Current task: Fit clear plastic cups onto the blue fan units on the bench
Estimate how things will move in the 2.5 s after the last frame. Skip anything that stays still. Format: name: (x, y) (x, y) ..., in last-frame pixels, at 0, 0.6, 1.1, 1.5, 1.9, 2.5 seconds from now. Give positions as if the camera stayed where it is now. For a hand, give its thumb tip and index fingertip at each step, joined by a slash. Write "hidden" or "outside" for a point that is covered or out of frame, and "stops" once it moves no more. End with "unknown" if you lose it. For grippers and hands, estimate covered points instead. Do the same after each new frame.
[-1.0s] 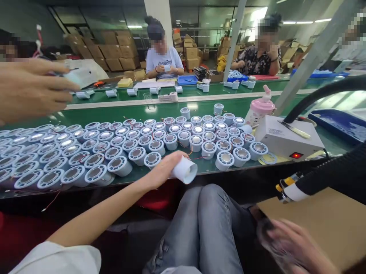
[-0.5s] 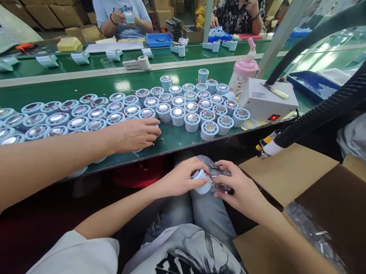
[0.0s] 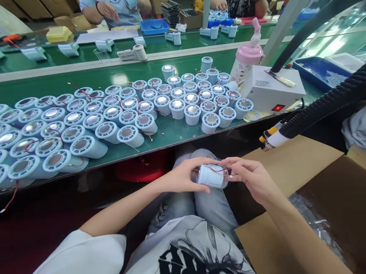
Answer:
light blue fan unit: (211, 176) (214, 179) (216, 182) (216, 183) (217, 183) (217, 180)
clear plastic cup: (214, 176) (216, 179) (219, 182) (219, 183) (220, 184) (218, 181)
left hand: (213, 194)/(219, 163) (213, 200)/(221, 162) (212, 203)/(224, 166) (212, 204)/(224, 166) (210, 207)/(226, 168) (215, 197)/(221, 164)
right hand: (229, 167)/(229, 176) (225, 191)/(223, 170) (228, 183)/(224, 172) (230, 172)/(224, 174) (230, 166)/(224, 186) (228, 192)/(224, 177)

